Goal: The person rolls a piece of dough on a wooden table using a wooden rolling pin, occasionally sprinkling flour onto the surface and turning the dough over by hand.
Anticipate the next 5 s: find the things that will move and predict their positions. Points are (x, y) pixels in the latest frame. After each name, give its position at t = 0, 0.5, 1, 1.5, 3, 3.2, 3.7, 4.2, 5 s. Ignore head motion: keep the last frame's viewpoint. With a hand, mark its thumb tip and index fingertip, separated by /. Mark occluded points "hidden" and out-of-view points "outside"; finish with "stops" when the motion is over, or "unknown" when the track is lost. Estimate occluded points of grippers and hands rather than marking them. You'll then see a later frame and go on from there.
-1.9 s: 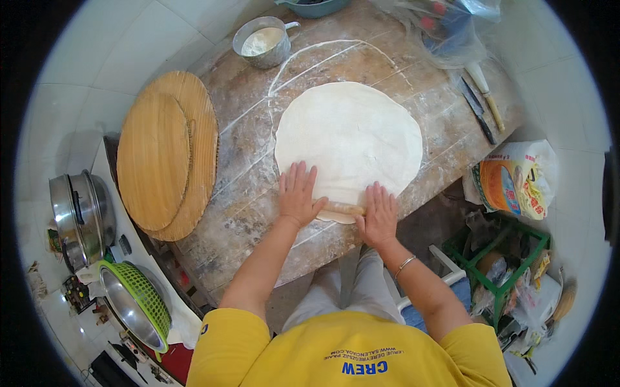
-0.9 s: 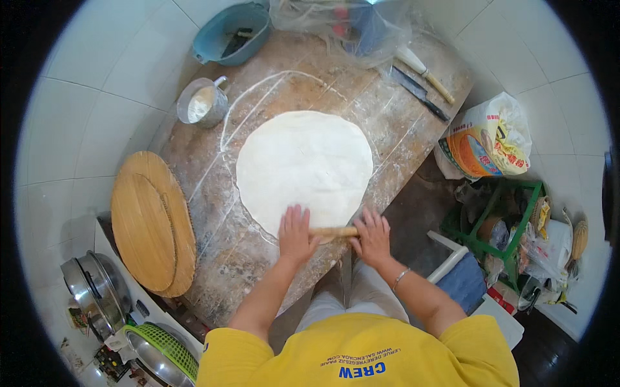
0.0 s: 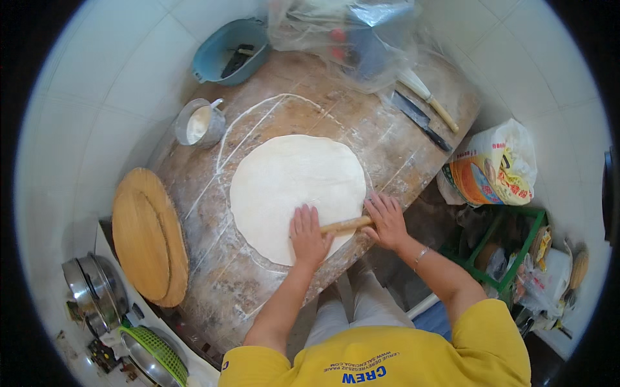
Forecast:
wooden rolling pin: (341, 226) (300, 209) (316, 233) (313, 170) (288, 146) (289, 168) (286, 174) (271, 169) (322, 182)
left hand: (332, 233)/(313, 208) (281, 213)/(258, 198) (306, 246)/(291, 221) (288, 158)/(268, 142) (277, 158)/(260, 144) (285, 193)/(261, 178) (284, 197)/(255, 186) (272, 195)/(246, 187) (311, 208)/(291, 188)
right hand: (366, 227)/(370, 200) (311, 182)/(310, 154) (345, 230)/(342, 212) (333, 143)/(339, 119) (311, 134)/(304, 112) (312, 152)/(302, 131) (309, 160)/(298, 134) (288, 155)/(278, 125) (351, 174)/(348, 150)

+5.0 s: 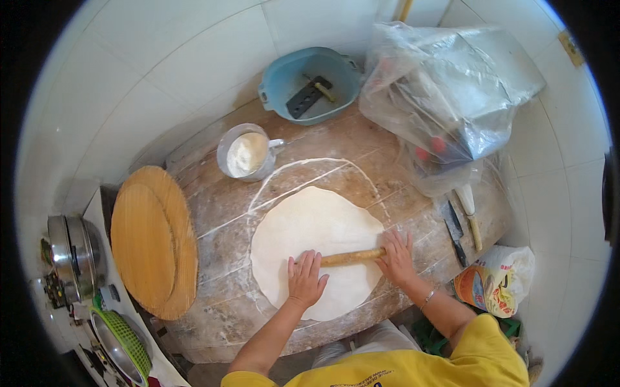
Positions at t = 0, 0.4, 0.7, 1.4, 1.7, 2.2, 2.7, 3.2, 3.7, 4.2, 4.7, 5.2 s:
wooden rolling pin: (347, 257) (417, 180) (384, 215) (337, 184) (327, 187) (394, 221) (392, 266) (414, 276) (443, 279) (375, 312) (255, 324) (264, 296)
left hand: (328, 277)/(316, 253) (323, 196)/(310, 172) (321, 242)/(314, 216) (297, 220)/(278, 203) (297, 204)/(277, 189) (328, 235)/(316, 209) (343, 285)/(334, 258) (349, 265)/(333, 242) (336, 232)/(318, 209) (364, 316)/(352, 293) (284, 229)/(258, 214) (296, 258)/(273, 239)
right hand: (375, 258)/(382, 236) (370, 196)/(385, 171) (368, 242)/(375, 215) (342, 199)/(346, 175) (335, 176)/(341, 153) (374, 224)/(384, 200) (384, 265)/(394, 238) (388, 257)/(396, 235) (374, 211)/(392, 187) (394, 285)/(399, 267) (318, 207)/(328, 179) (322, 237)/(329, 206)

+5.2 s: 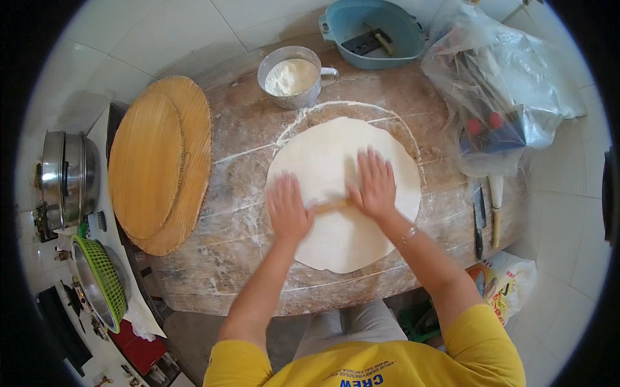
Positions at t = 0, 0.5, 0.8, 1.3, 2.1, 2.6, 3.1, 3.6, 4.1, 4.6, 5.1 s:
wooden rolling pin: (329, 207) (381, 357) (381, 357) (381, 357) (334, 373) (320, 377) (358, 307) (352, 291) (273, 225) (223, 259) (203, 278)
round sheet of dough: (343, 194) (338, 184) (334, 186) (341, 184) (351, 221) (335, 216) (337, 236) stops
left hand: (315, 206)/(294, 180) (269, 240)/(263, 235) (310, 255)/(311, 256) (335, 246)/(329, 244) (301, 246)/(302, 244) (285, 244)/(283, 237) (323, 230)/(304, 207) (322, 239)/(308, 217) (288, 253)/(280, 241) (268, 280)/(256, 273) (245, 261)/(235, 256)
right hand: (350, 187)/(365, 155) (415, 156)/(417, 156) (401, 166)/(407, 167) (400, 180)/(398, 179) (355, 263)/(367, 250) (383, 264)/(387, 255) (367, 222)/(375, 196) (364, 237)/(367, 207) (292, 93)/(289, 86) (300, 82)/(300, 80) (387, 179)/(382, 180)

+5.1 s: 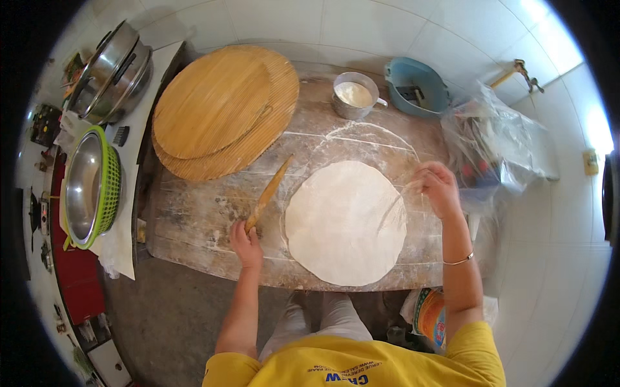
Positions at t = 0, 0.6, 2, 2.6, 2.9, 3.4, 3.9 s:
wooden rolling pin: (267, 195) (272, 194) (269, 194) (260, 189) (259, 189) (272, 193) (299, 168)
left hand: (252, 230)/(245, 222) (254, 226)/(244, 212) (253, 226)/(242, 212) (246, 221)/(238, 212) (245, 221)/(237, 212) (257, 224)/(250, 212) (297, 195)/(283, 192)
right hand: (409, 179)/(405, 178) (349, 205)/(373, 191) (375, 239)/(398, 225) (285, 246)/(296, 222) (370, 263)/(387, 246) (393, 240)/(398, 245) (384, 254)/(383, 256)

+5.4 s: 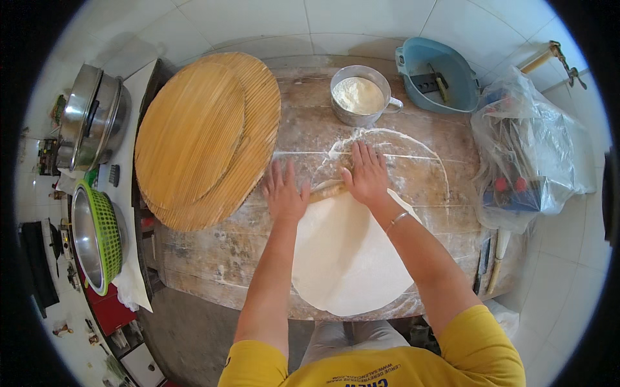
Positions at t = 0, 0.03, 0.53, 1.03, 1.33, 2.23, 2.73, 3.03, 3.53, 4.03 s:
wooden rolling pin: (326, 193) (326, 190) (346, 178) (355, 188) (356, 207) (371, 230) (372, 239) (392, 187) (398, 201) (363, 264)
left hand: (307, 183)/(291, 162) (308, 183)/(291, 161) (327, 164)/(312, 139) (339, 181)/(324, 155) (344, 214)/(331, 185) (351, 224)/(346, 196) (355, 238)/(350, 207) (377, 176)/(367, 149) (391, 189)/(389, 157) (346, 278)/(338, 253)
right hand: (343, 173)/(357, 142) (346, 179)/(358, 148) (368, 162)/(393, 141) (376, 176)/(400, 154) (377, 207)/(387, 184) (392, 239)/(410, 211) (391, 258)/(409, 230) (416, 181)/(437, 159) (419, 198)/(444, 184) (389, 269)/(398, 256)

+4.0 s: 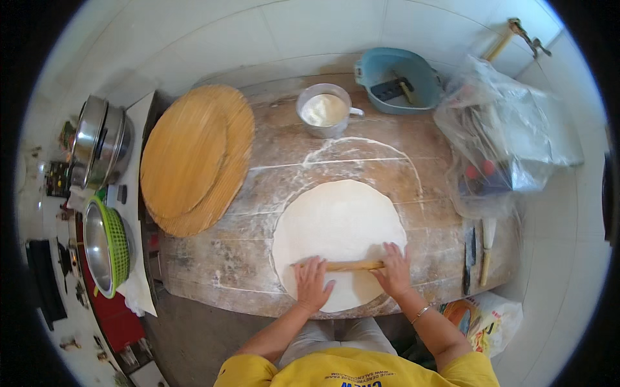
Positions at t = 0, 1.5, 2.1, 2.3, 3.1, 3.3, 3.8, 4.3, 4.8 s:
wooden rolling pin: (347, 266) (312, 267) (310, 269) (272, 233) (290, 202) (313, 235) (306, 220) (278, 206) (287, 208)
left hand: (332, 281)/(322, 258) (315, 290)/(287, 278) (307, 292)/(283, 278) (263, 247)/(238, 239) (277, 209)/(256, 198) (302, 255)/(283, 234) (297, 239)/(277, 219) (266, 215)/(245, 206) (274, 218)/(257, 202)
right hand: (374, 270)/(380, 255) (327, 249)/(313, 228) (331, 259)/(315, 235) (277, 210)/(270, 183) (303, 182)/(298, 157) (336, 234)/(331, 203) (330, 220)/(325, 197) (280, 182)/(279, 156) (300, 196)/(298, 170)

